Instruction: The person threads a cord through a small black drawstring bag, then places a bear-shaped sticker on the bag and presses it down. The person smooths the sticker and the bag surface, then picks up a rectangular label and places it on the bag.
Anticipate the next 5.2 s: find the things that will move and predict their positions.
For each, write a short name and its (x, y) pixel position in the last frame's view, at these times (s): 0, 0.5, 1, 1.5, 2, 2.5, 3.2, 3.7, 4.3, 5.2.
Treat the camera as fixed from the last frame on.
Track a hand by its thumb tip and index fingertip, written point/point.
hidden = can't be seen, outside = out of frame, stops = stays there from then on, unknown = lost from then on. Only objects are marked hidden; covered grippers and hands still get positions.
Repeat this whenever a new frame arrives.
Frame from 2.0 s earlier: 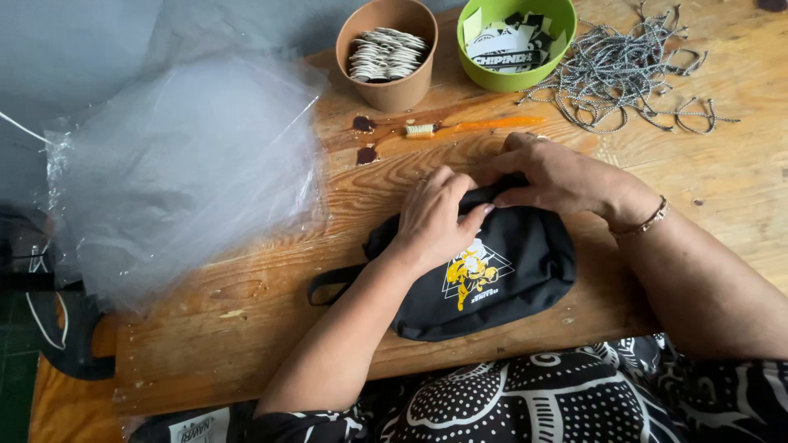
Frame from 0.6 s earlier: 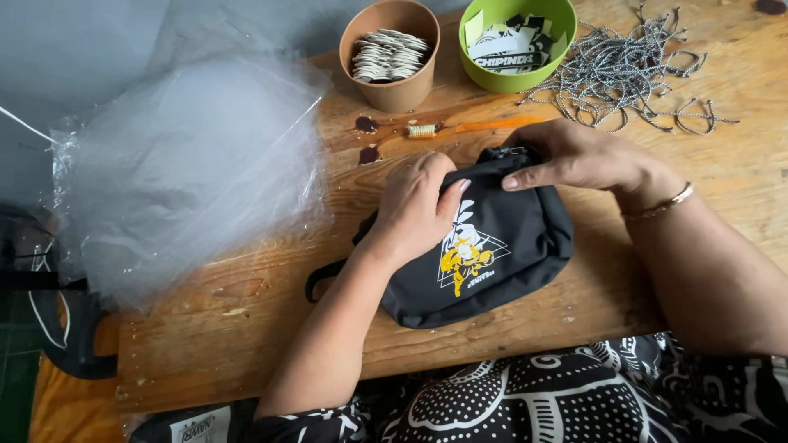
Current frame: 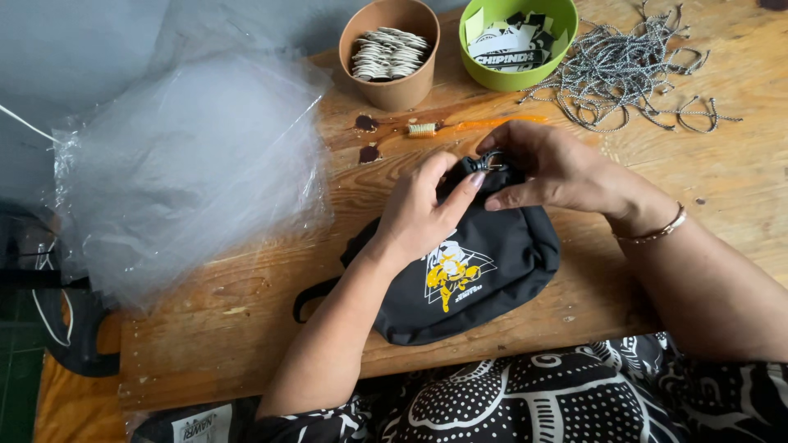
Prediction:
left hand: (479, 176)/(466, 172) (462, 177)/(451, 183) (472, 188)/(463, 172) (476, 215)/(469, 191) (477, 198)/(477, 188) (458, 175)/(457, 191) (450, 185)/(447, 184) (455, 194)/(454, 185) (448, 205)/(444, 191) (448, 206)/(439, 207)
right hand: (483, 211)/(470, 156) (487, 203)/(488, 152) (481, 200)/(480, 163) (483, 202)/(482, 189) (482, 187)/(483, 169) (467, 200)/(471, 191) (471, 179)/(475, 174) (471, 169)/(481, 165) (465, 175)/(472, 169) (468, 181)/(472, 177)

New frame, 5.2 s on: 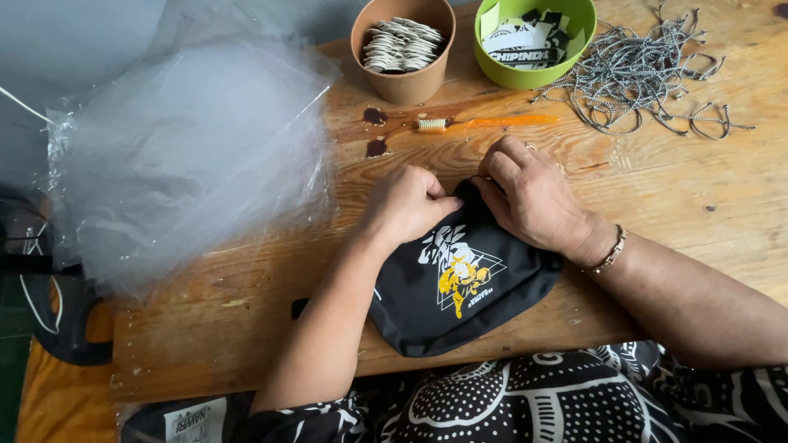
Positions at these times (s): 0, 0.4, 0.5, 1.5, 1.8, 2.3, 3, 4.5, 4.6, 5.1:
black-and-white braided cord: hidden hidden hidden hidden hidden hidden (582, 87) (547, 170) (546, 170) (493, 167)
orange toothbrush: (486, 122) (486, 122) (486, 122) (486, 122) (486, 122) (486, 122) (500, 138) (476, 106) stops
left hand: (457, 204)/(447, 205) (454, 194)/(445, 187) (445, 197)/(444, 171) (478, 171)/(478, 161) (478, 172)/(476, 162) (482, 175)/(480, 168) (483, 173)/(479, 174) (481, 167)/(477, 171) (482, 166)/(476, 172) (482, 167)/(480, 167)
right hand: (478, 179)/(483, 176) (478, 176)/(482, 170) (478, 177)/(482, 171) (479, 161)/(483, 159) (481, 158)/(488, 161) (557, 111)/(561, 110) (568, 108)/(558, 116) (556, 153)/(545, 150) (543, 149)/(541, 145) (498, 178)/(497, 170)

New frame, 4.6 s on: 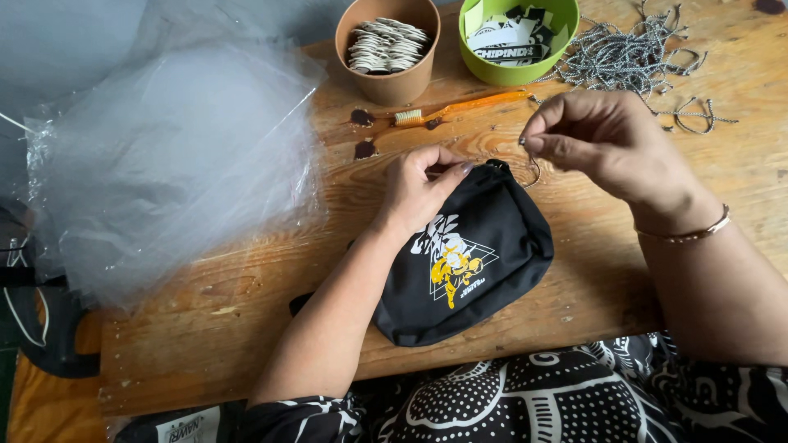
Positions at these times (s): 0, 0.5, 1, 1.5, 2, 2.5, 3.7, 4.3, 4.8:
black printed zip pouch: (457, 256) (457, 257) (458, 257) (459, 256) (459, 255) (456, 262) (453, 273) stops
black-and-white braided cord: (533, 169) (481, 167) (478, 164) (476, 162) (470, 167) (464, 172) (466, 188) (465, 200) (464, 191)
left hand: (470, 166)/(465, 172) (470, 167)/(469, 167) (467, 169)/(472, 168) (469, 171)/(468, 168) (457, 159)/(463, 164) (463, 177)/(467, 168) (471, 193)/(482, 182) (455, 201)/(457, 197) (464, 199)/(469, 192)
right hand: (529, 147)/(527, 144) (485, 177)/(484, 170) (476, 187)/(482, 176) (479, 170)/(482, 157) (468, 172)/(470, 162) (471, 182)/(473, 168) (470, 195)/(469, 186) (469, 208)/(475, 201) (474, 198)/(475, 190)

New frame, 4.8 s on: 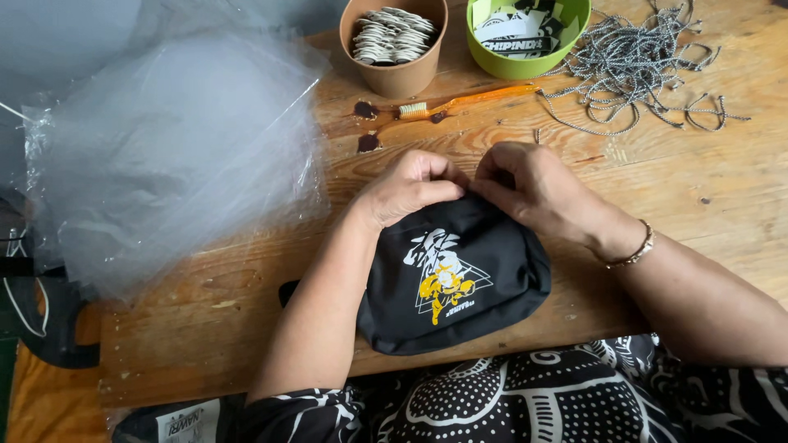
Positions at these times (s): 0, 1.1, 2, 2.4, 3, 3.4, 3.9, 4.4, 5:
black printed zip pouch: (452, 271) (453, 263) (458, 263) (459, 264) (458, 256) stops
black-and-white braided cord: (469, 186) (476, 170) (473, 166) (469, 163) (465, 159) (461, 147) (467, 152) stops
left hand: (469, 195)/(474, 187) (450, 155)/(449, 161) (452, 146)/(451, 155) (450, 145)/(449, 153) (440, 149)/(434, 158) (425, 143)/(428, 149) (401, 107)/(409, 118) (388, 25)/(409, 18) (403, 33)/(411, 38)
right hand: (479, 193)/(480, 185) (483, 175)/(482, 169) (494, 168)/(494, 172) (482, 173)/(481, 179) (473, 205)/(468, 202) (474, 200)/(467, 193) stops

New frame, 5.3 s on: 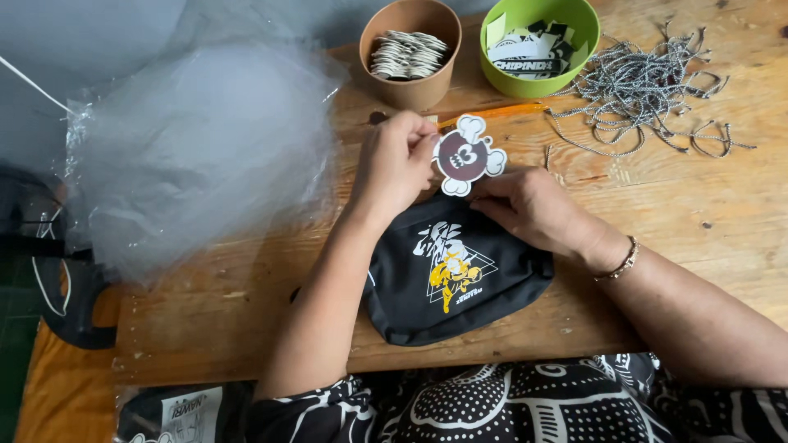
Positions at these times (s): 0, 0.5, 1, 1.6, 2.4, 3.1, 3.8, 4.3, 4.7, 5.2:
black-and-white braided cord: (478, 167) (480, 171) (483, 173) (484, 170) (494, 161) (494, 160) (491, 167) stops
skull-and-crossbones paper tag: (464, 156) (441, 171) (448, 194) (457, 159) (488, 163) (485, 171) (479, 188) stops
left hand: (436, 140)/(438, 135) (410, 159)/(424, 151) (443, 191)/(445, 182) (450, 153)/(446, 141) (480, 169)/(487, 158) (482, 171)/(490, 158) (488, 168)/(492, 164) (488, 170)/(491, 167) (489, 171)/(493, 168) (475, 164)/(476, 172)
right hand: (473, 207)/(466, 201) (482, 199)/(477, 193) (479, 185)/(476, 184) (486, 180)/(482, 167) (497, 162)/(501, 161) (496, 164)/(506, 156) (491, 175)/(493, 164) (491, 178)/(496, 165) stops

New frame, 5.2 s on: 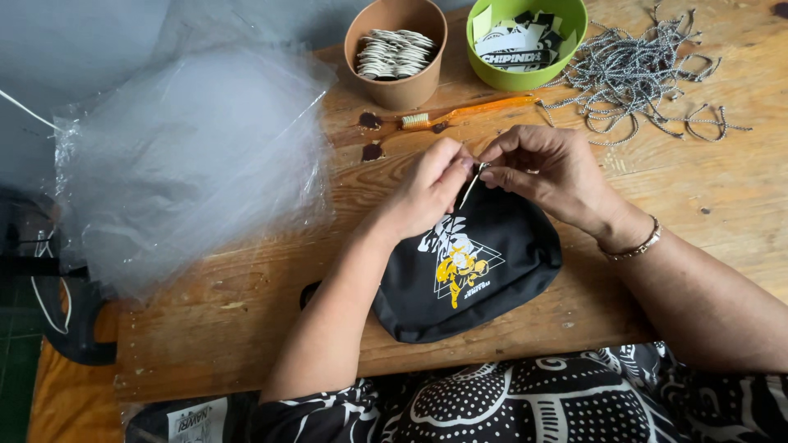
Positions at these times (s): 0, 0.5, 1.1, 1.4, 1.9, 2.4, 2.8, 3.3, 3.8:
left hand: (467, 162)/(468, 169) (483, 169)/(485, 165) (481, 171)/(482, 168) (480, 172)/(482, 169) (478, 166)/(472, 173) (469, 161)/(471, 169) (492, 181)/(475, 164) (486, 166)/(480, 170) (482, 158)/(481, 163)

